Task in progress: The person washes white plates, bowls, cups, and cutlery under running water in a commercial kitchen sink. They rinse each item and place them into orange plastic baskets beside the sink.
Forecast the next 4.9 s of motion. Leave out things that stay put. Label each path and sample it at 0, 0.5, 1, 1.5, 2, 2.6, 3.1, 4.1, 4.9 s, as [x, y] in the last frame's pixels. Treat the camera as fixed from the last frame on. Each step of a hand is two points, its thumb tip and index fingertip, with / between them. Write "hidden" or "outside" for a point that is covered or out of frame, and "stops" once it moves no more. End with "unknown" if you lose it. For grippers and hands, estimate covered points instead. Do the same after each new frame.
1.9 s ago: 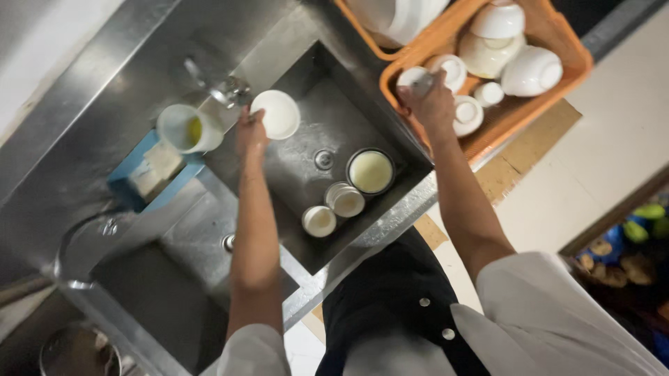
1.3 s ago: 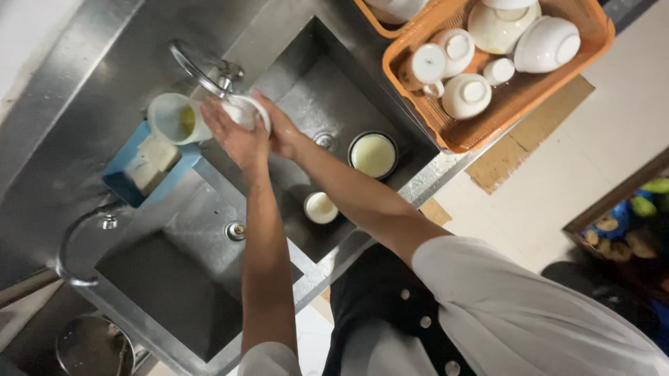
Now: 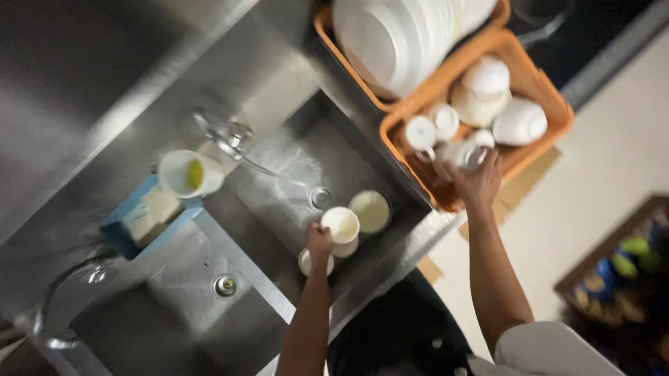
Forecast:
white bowl: [463, 159] [474, 170] [474, 170] [474, 170] [474, 170] [474, 170] [474, 170] hidden hidden
white bowl: [340, 225] [291, 179] [278, 192] [280, 193] [263, 197] [282, 160] [481, 143] [503, 141] [503, 141]
white bowl: [315, 262] [315, 262] [315, 262] [315, 262] [315, 262] [315, 262] [326, 271] [283, 169] [292, 179]
tiny white cup: [482, 140] [482, 140] [482, 140] [482, 140] [482, 140] [482, 140] [482, 140] [478, 143] [451, 172]
left hand: [327, 219]/[319, 214] [285, 170]/[279, 166] [306, 175]/[311, 177] [295, 177]/[300, 176] [295, 177]/[290, 176] [294, 203]/[291, 198] [320, 263]/[310, 255] [269, 175]/[265, 169] [279, 168]/[273, 165]
right hand: [444, 160]/[482, 143] [328, 169]/[315, 173] [300, 174]/[286, 180] [307, 161]/[285, 169] [290, 168]/[283, 177] [274, 186]/[279, 171] [446, 160]/[481, 142] [471, 142]/[480, 141] [442, 174]/[455, 160]

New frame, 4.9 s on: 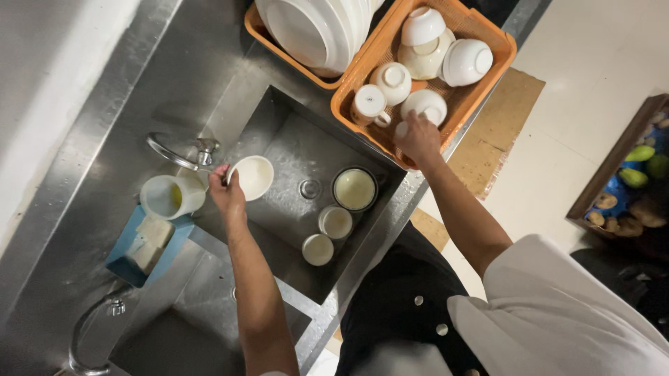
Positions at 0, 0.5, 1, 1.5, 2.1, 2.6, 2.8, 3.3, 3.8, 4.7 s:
white bowl: [251, 178] [241, 172] [237, 171] [231, 176] [450, 97] [463, 76] [463, 76] [463, 76] [463, 76] hidden
white bowl: [318, 250] [318, 250] [318, 250] [318, 250] [316, 249] [302, 207] [263, 206] [258, 206] [242, 190] [464, 58]
white bowl: hidden hidden hidden hidden hidden [312, 267] [312, 267] [312, 267] [312, 267] [320, 228]
tiny white cup: [405, 132] [400, 127] [418, 113] stops
left hand: [234, 170]/[228, 168] [224, 172]/[218, 165] [255, 166]/[241, 160] [234, 182]/[241, 181] [310, 238]/[304, 240] [298, 197]/[291, 195] [265, 187]/[252, 180] [249, 171]/[260, 164] [278, 174]/[273, 174] [316, 227]/[305, 222]
right hand: [399, 134]/[411, 116] [397, 129]/[403, 125] [260, 155]/[242, 162] [224, 167]/[222, 163] [436, 113]/[479, 83] [297, 150]/[294, 141] [232, 166]/[227, 164] [272, 172]/[274, 170] [248, 169]/[238, 174] [444, 75]/[486, 39]

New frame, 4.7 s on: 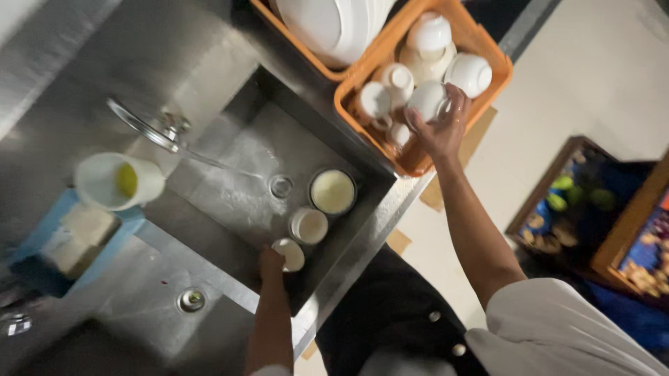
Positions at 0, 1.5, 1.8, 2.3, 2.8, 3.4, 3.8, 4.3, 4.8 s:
white bowl: [429, 102] [411, 125] [411, 125] hidden hidden hidden hidden hidden hidden
white bowl: [287, 255] [197, 217] [196, 185] [428, 102] [436, 128] stops
small white bowl: [309, 226] [309, 226] [309, 226] [313, 225] [231, 166] [210, 185] [226, 166] [434, 65] [418, 75]
small white bowl: hidden hidden hidden hidden [317, 241] [317, 241] [317, 241] [327, 234] [259, 166]
left hand: [279, 250]/[268, 245] [241, 215]/[243, 217] [310, 238]/[299, 233] [302, 221]/[292, 212] [224, 163]/[219, 163] [214, 177]/[216, 172] [311, 228]/[310, 232] [314, 230]/[307, 231] [254, 161]/[248, 163]
right hand: [409, 113]/[446, 86] [205, 181]/[210, 174] [207, 175]/[214, 166] [407, 123]/[447, 97] [352, 141]/[361, 119] [209, 165]/[210, 167] [220, 181]/[230, 149] [409, 77]/[441, 48] [298, 156]/[298, 147]

